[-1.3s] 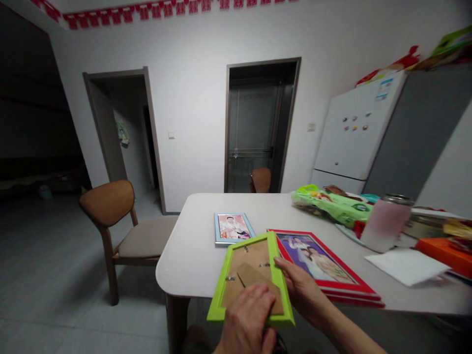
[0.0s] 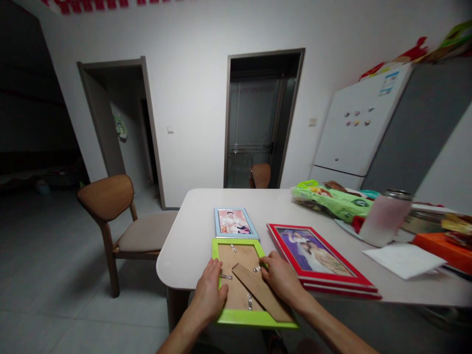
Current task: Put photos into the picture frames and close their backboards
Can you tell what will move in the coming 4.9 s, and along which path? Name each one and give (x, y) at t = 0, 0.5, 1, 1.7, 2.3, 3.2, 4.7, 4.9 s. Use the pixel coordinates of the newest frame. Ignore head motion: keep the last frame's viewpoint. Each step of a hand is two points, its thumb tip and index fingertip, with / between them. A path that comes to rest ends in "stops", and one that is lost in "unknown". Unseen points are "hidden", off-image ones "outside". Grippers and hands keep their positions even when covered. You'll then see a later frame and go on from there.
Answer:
larger brown backboard with stand: (248, 279) (246, 277) (242, 278) (246, 279) (246, 279) (199, 266) (175, 264) (175, 264)
photo of woman in yellow dress: (237, 219) (237, 219) (237, 219) (237, 219) (237, 219) (237, 219) (229, 248) (208, 267)
left hand: (224, 287)/(223, 262) (223, 284)/(221, 261) (222, 286)/(221, 261) (221, 284)/(220, 260) (221, 285)/(219, 260) (188, 257)/(191, 259) (230, 274)/(235, 249) (193, 274)/(192, 252)
right hand: (263, 266)/(259, 264) (229, 272)/(230, 277) (234, 251)/(233, 252) (243, 270)/(234, 255) (250, 290)/(242, 273) (253, 265)/(249, 254) (263, 258)/(264, 241) (268, 263)/(267, 248)

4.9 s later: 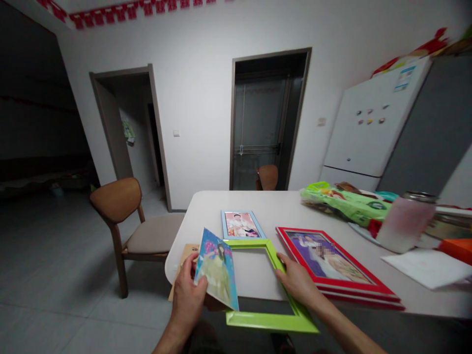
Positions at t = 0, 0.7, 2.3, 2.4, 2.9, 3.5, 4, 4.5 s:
larger brown backboard with stand: (187, 262) (187, 262) (187, 262) (187, 262) (187, 262) (187, 262) (196, 270) (243, 278)
photo of woman in yellow dress: (217, 270) (221, 278) (266, 279) (264, 279) (260, 277) (257, 280) (260, 280) hidden
left hand: (203, 277)/(201, 255) (197, 291)/(198, 275) (244, 312)/(237, 278) (247, 322)/(239, 283) (249, 328)/(242, 286) (225, 328)/(227, 282) (180, 297)/(188, 272) (238, 315)/(239, 285)
right hand: (279, 268)/(277, 252) (272, 271)/(268, 257) (275, 261)/(264, 253) (273, 261)/(262, 252) (270, 259)/(261, 257) (268, 262)/(271, 263) (199, 295)/(198, 271) (270, 300)/(256, 282)

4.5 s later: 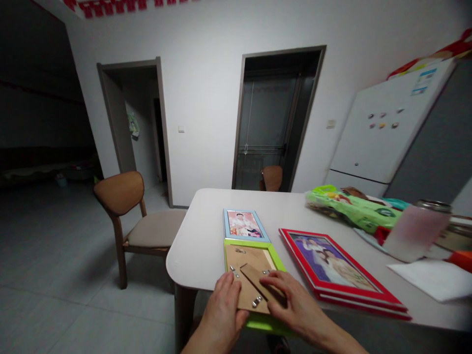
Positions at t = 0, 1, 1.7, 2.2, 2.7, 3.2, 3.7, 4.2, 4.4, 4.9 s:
green picture frame: (262, 286) (264, 282) (260, 280) (260, 281) (258, 281) (255, 283) (257, 284) (267, 252) (285, 258) (331, 254)
larger brown backboard with stand: (254, 278) (271, 282) (273, 280) (268, 278) (260, 278) (257, 278) (273, 283) hidden hidden hidden
photo of woman in yellow dress: hidden hidden hidden hidden hidden hidden hidden hidden (286, 257) (330, 253)
left hand: (239, 314)/(240, 284) (263, 338)/(255, 299) (259, 334)/(252, 296) (260, 337)/(254, 302) (262, 340)/(253, 307) (259, 344)/(253, 306) (265, 323)/(266, 307) (284, 293)/(275, 282) (301, 272)/(276, 248) (321, 278)/(316, 257)
right hand: (272, 301)/(259, 282) (280, 274)/(276, 279) (272, 316)/(259, 310) (252, 280)/(242, 276) (246, 268)/(241, 265) (246, 248)/(248, 250) (258, 247)/(257, 254) (278, 275)/(260, 276) (306, 265)/(292, 260) (360, 250)/(355, 250)

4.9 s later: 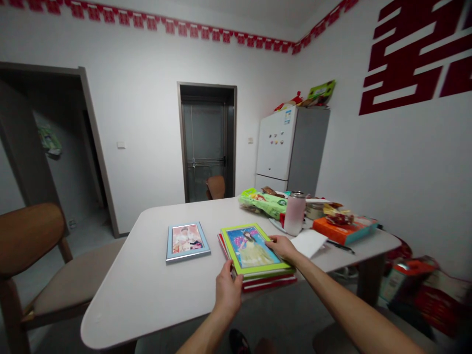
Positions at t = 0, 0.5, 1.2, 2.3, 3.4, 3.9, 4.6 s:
light blue picture frame: (187, 240) (188, 240) (183, 278) (178, 297) (190, 291) stops
smaller brown backboard with stand: hidden hidden hidden (171, 297) (194, 291) (194, 291) (182, 293)
pink photo of person in white: (187, 239) (188, 239) (183, 275) hidden hidden hidden hidden
left hand: (240, 275)/(237, 257) (195, 268)/(190, 251) (200, 311)/(202, 297) (163, 349)/(159, 317) (184, 341)/(175, 333) (185, 340)/(176, 332) (179, 342)/(175, 336)
right hand: (263, 240)/(262, 241) (226, 250)/(224, 243) (209, 287)/(206, 274) (195, 317)/(184, 309) (184, 273)/(190, 269) (182, 273)/(185, 268) (210, 285)/(207, 287)

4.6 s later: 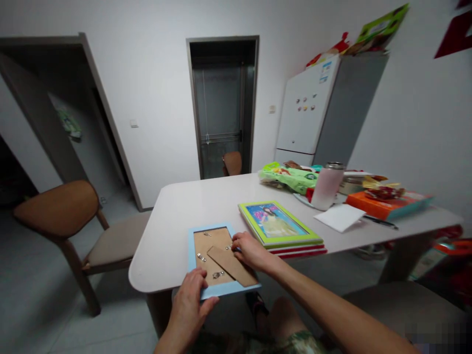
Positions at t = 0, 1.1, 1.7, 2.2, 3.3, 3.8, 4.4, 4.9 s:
light blue picture frame: (220, 259) (229, 267) (220, 254) (217, 254) (213, 264) stops
smaller brown backboard with stand: (219, 257) (200, 248) (165, 263) (143, 270) stops
pink photo of person in white: hidden hidden (219, 253) (215, 244) (191, 263) (196, 247) (218, 255) (215, 260)
left hand: (212, 296)/(209, 291) (198, 260)/(194, 248) (151, 272)/(148, 262) (225, 267)/(220, 240) (192, 291)/(187, 265) (182, 250)/(186, 242) (210, 289)/(205, 263) (219, 293)/(213, 268)
right hand: (237, 252)/(233, 254) (221, 253)/(215, 245) (240, 247)/(237, 232) (229, 238)/(233, 217) (207, 258)/(201, 251) (206, 240)/(203, 235) (229, 239)/(222, 236) (227, 245)/(226, 237)

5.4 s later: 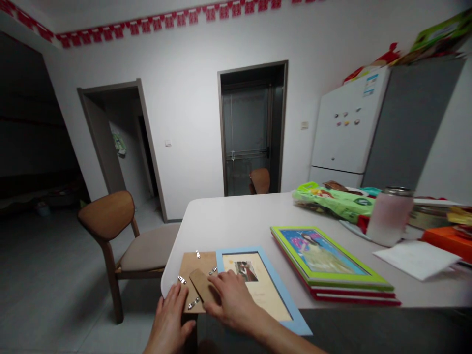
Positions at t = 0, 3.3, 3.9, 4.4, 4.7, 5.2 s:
light blue picture frame: (257, 290) hidden (249, 282) (242, 283) (248, 285) (256, 285)
smaller brown backboard with stand: (198, 281) (283, 276) (248, 280) (241, 281) (247, 282) (255, 283)
right hand: (210, 303)/(210, 282) (232, 278)/(232, 275) (232, 262)/(228, 263) (236, 253)/(234, 255) (237, 249)/(236, 250) (263, 270)/(259, 273)

